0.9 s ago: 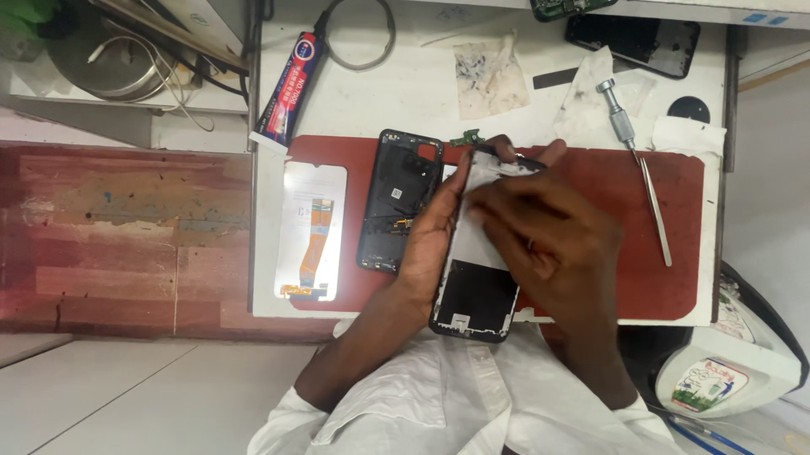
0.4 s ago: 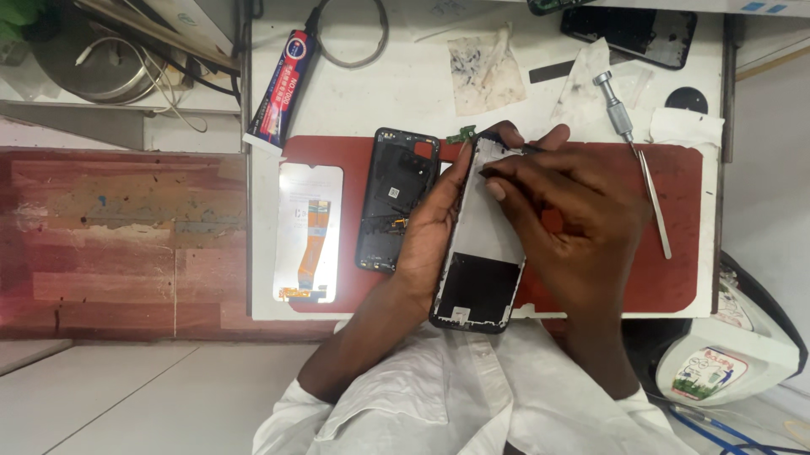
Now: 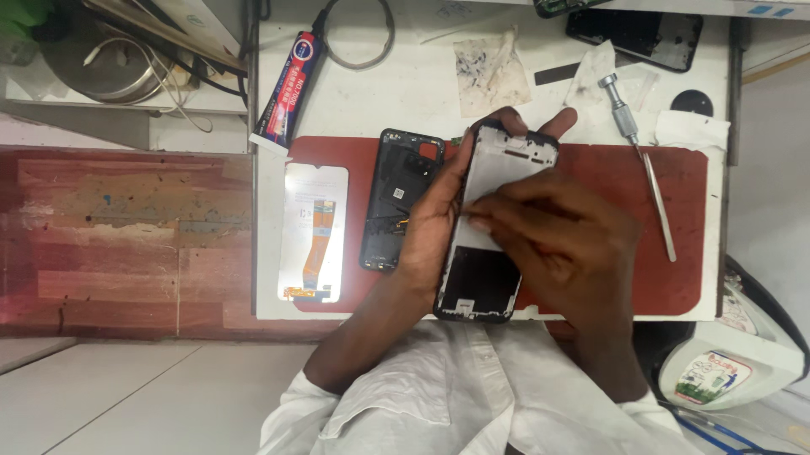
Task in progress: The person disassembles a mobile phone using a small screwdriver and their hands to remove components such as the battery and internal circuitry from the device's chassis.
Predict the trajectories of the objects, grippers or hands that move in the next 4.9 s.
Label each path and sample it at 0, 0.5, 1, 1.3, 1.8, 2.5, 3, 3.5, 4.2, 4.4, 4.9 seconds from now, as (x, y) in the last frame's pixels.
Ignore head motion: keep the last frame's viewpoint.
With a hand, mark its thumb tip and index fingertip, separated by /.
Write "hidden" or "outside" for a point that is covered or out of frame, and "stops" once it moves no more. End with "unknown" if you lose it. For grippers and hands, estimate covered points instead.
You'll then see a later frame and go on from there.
phone chassis with silver plate: (495, 225) (493, 212) (490, 214) (491, 214) (486, 215) (481, 206) (483, 210) (480, 210) (474, 202) stops
small thin screwdriver: (487, 220) (493, 199) (489, 199) (489, 200) (479, 223) (472, 230) (482, 200) (470, 234) (472, 223) (470, 222) (467, 217)
left hand: (460, 133)/(506, 137) (446, 121)/(514, 126) (445, 126)/(509, 132) (448, 125)/(504, 135) (447, 122)/(490, 137) (439, 124)/(485, 124) (439, 123)/(488, 122) (443, 120)/(483, 128) (434, 113)/(481, 113) (430, 113)/(480, 113) (428, 113)/(475, 116)
right hand: (484, 218)/(485, 196) (482, 197)/(491, 170) (477, 197)/(484, 172) (474, 201)/(480, 177) (468, 222)/(467, 200) (454, 234)/(456, 211) (465, 203)/(470, 179) (458, 236)/(458, 215) (456, 225)/(458, 198) (454, 225)/(456, 198) (452, 220)/(454, 196)

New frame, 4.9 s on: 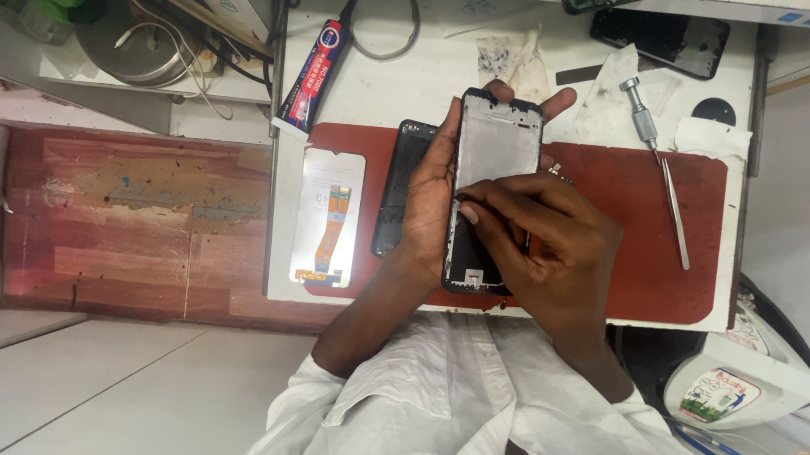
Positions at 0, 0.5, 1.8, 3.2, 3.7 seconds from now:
phone chassis with silver plate: (494, 192) (499, 195) (484, 188) (478, 189) (483, 197)
small thin screwdriver: (487, 209) (491, 201) (471, 259) (477, 231) (473, 266)
left hand: (452, 100)/(501, 104) (453, 102)/(504, 102) (437, 102)/(483, 100) (425, 104)/(468, 102) (430, 106)/(479, 105)
right hand: (471, 210)/(475, 186) (474, 205)/(480, 180) (459, 258)/(452, 237) (459, 233)/(457, 210) (466, 257)/(457, 239)

